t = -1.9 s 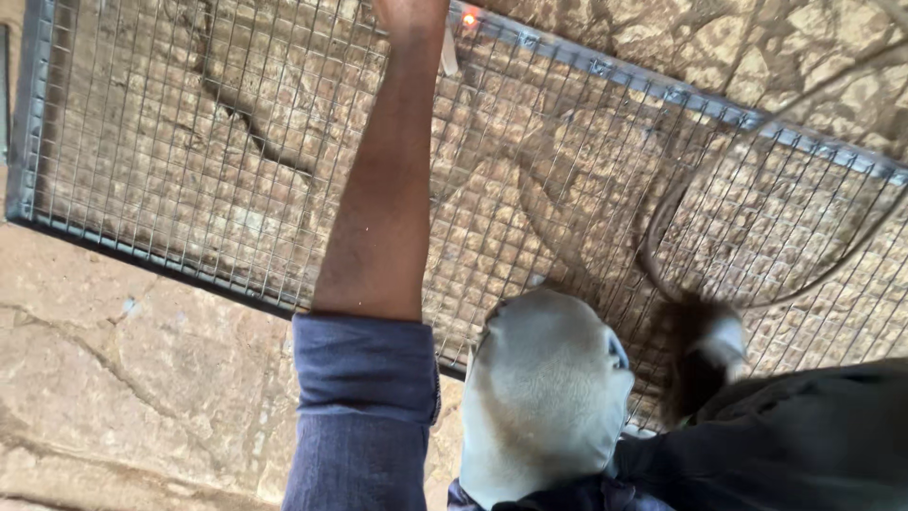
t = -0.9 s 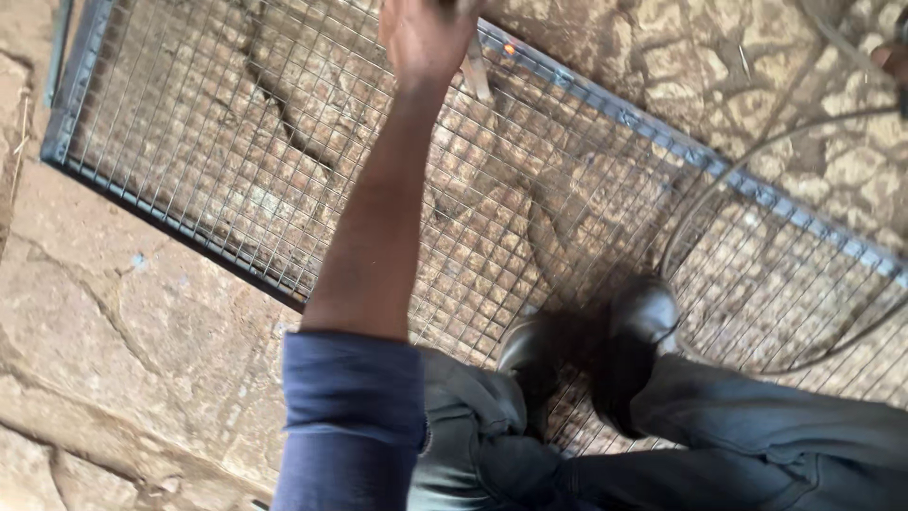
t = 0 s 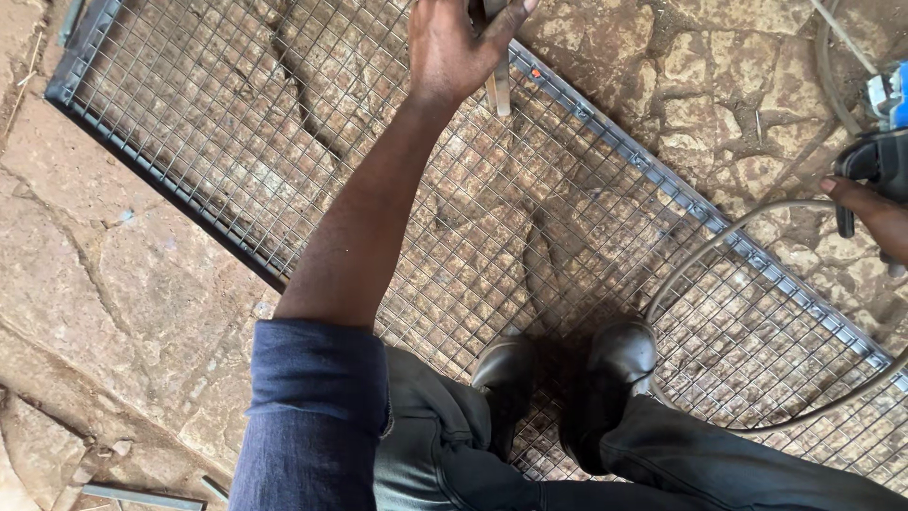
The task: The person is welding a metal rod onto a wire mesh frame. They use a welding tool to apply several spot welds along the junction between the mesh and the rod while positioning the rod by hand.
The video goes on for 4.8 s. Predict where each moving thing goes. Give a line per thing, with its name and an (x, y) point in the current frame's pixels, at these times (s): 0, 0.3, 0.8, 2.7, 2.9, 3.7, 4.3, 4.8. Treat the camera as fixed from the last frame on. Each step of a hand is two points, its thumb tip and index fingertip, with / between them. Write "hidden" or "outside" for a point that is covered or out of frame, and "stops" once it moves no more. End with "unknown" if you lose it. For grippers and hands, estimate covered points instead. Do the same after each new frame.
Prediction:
black and blue welding electrode holder: (885, 148) (881, 146) (779, 124) (518, 141) (515, 135) (515, 94) (592, 68) (601, 86)
metal chipping hammer: (497, 43) (451, 32) (452, 23) (452, 41) (452, 41) (453, 52) (454, 44) (437, 35)
left hand: outside (426, 4)/(417, 4) outside outside outside outside outside/(422, 1) outside/(404, 1)
right hand: (817, 176)/(835, 184) (815, 181)/(829, 180) (759, 167)/(771, 129) (512, 168)/(534, 132) (509, 162)/(531, 129) (503, 126)/(520, 106) (590, 98)/(588, 74) (602, 123)/(612, 79)

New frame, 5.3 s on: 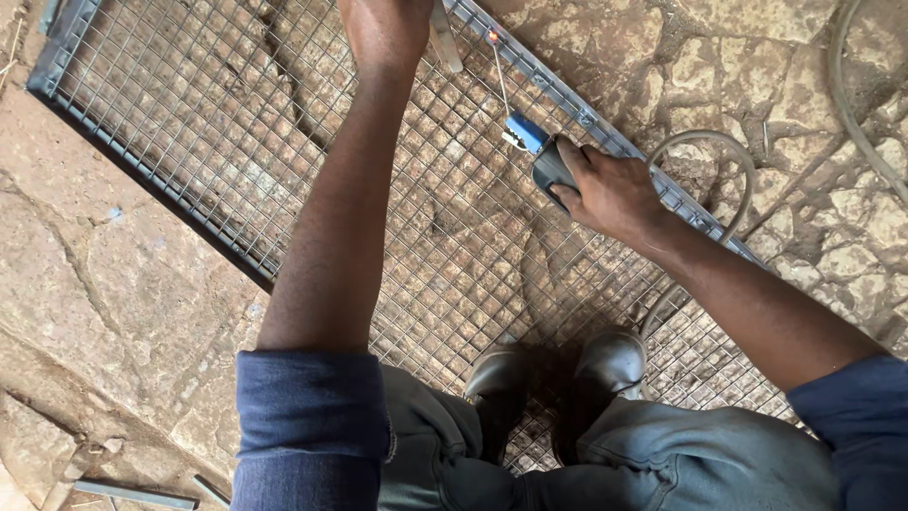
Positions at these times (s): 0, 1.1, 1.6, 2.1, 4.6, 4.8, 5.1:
black and blue welding electrode holder: (546, 156) (546, 156) (544, 164) (606, 168) (706, 233) (613, 210) (554, 166)
metal chipping hammer: (441, 34) hidden hidden (445, 37) outside outside outside
right hand: (560, 189)/(566, 141) (556, 189)/(565, 136) (574, 179)/(559, 141) (611, 195)/(628, 148) (682, 273)/(700, 235) (606, 232)/(627, 197) (551, 199)/(577, 157)

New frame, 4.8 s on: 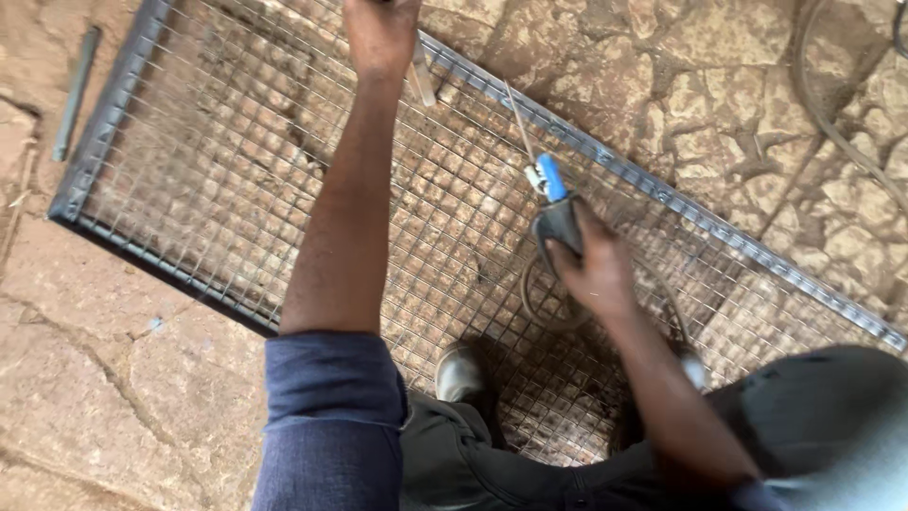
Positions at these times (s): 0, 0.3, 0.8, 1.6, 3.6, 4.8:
black and blue welding electrode holder: (556, 212) (504, 186) (504, 177) (491, 181) (505, 175) (504, 173)
right hand: (556, 232)/(565, 198) (509, 215)/(521, 174) (506, 205)/(521, 163) (506, 211)/(511, 173) (508, 204)/(518, 157) (509, 201)/(516, 161)

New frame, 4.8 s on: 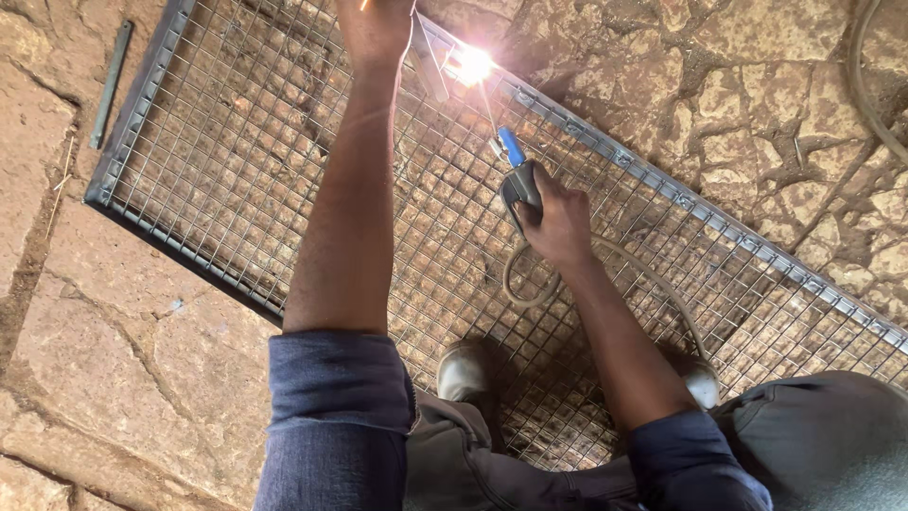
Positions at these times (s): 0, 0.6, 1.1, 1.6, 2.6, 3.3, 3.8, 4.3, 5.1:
black and blue welding electrode holder: (519, 175) (523, 172) (531, 168) (581, 154) (616, 113) (533, 154) (485, 143) (474, 137) (472, 131)
metal chipping hammer: hidden (424, 53) (427, 54) (445, 55) hidden (366, 51) (368, 50) (374, 59) (378, 66)
right hand: (524, 204)/(533, 162) (525, 202)/(538, 158) (531, 196)/(543, 155) (579, 179)/(584, 150) (605, 144)/(610, 106) (528, 186)/(530, 147) (492, 174)/(501, 130) (481, 167)/(491, 120) (482, 164)/(488, 114)

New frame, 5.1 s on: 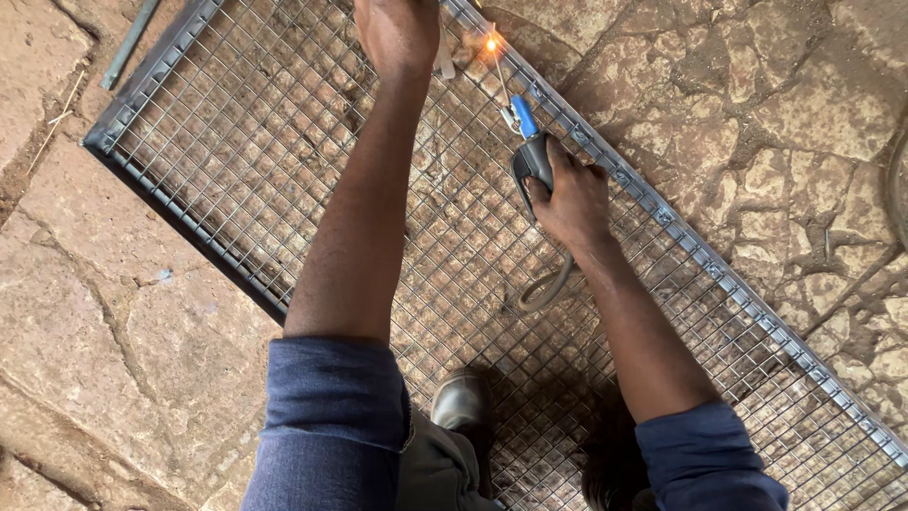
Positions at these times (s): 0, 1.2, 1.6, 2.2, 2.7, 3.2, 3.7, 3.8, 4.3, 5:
black and blue welding electrode holder: (531, 148) (529, 142) (622, 149) outside (676, 241) (600, 245) (613, 247) (618, 242) (616, 234) (628, 235)
metal chipping hammer: (444, 51) hidden (441, 75) (472, 63) (494, 91) (498, 38) (481, 28) (474, 27) (475, 16) (450, 7)
right hand: (532, 184)/(552, 134) (530, 179)/(553, 129) (606, 180)/(612, 142) outside (662, 272)/(677, 244) (595, 268)/(618, 224) (607, 268)/(630, 221) (612, 267)/(636, 217) (607, 259)/(629, 214) (615, 259)/(640, 209)

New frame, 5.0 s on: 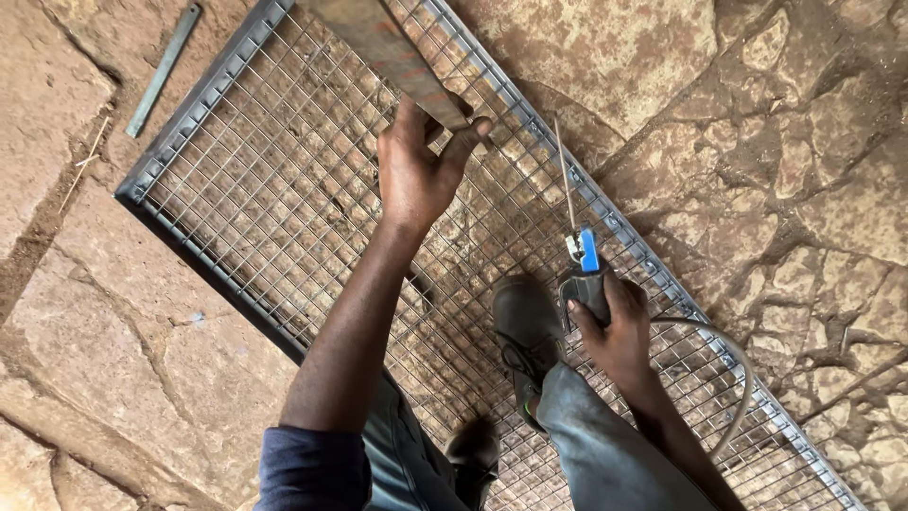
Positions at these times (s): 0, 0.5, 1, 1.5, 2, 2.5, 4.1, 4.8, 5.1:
black and blue welding electrode holder: (586, 282) (565, 255) (527, 206) (533, 194) (523, 188) (570, 182) (536, 185) stops
metal chipping hammer: (400, 62) (432, 15) (424, 15) (427, 20) (438, 34) hidden (438, 51) (444, 49) (444, 45)
left hand: (481, 125)/(451, 98) (462, 15)/outside (439, 3)/outside (442, 9)/outside (441, 8)/outside (448, 7)/(428, 2) (444, 1)/outside (437, 0)/(421, 6) outside
right hand: (572, 303)/(600, 259) (559, 275)/(583, 231) (527, 237)/(548, 189) (524, 220)/(534, 194) (520, 220)/(540, 172) (562, 205)/(562, 180) (528, 213)/(546, 165) stops

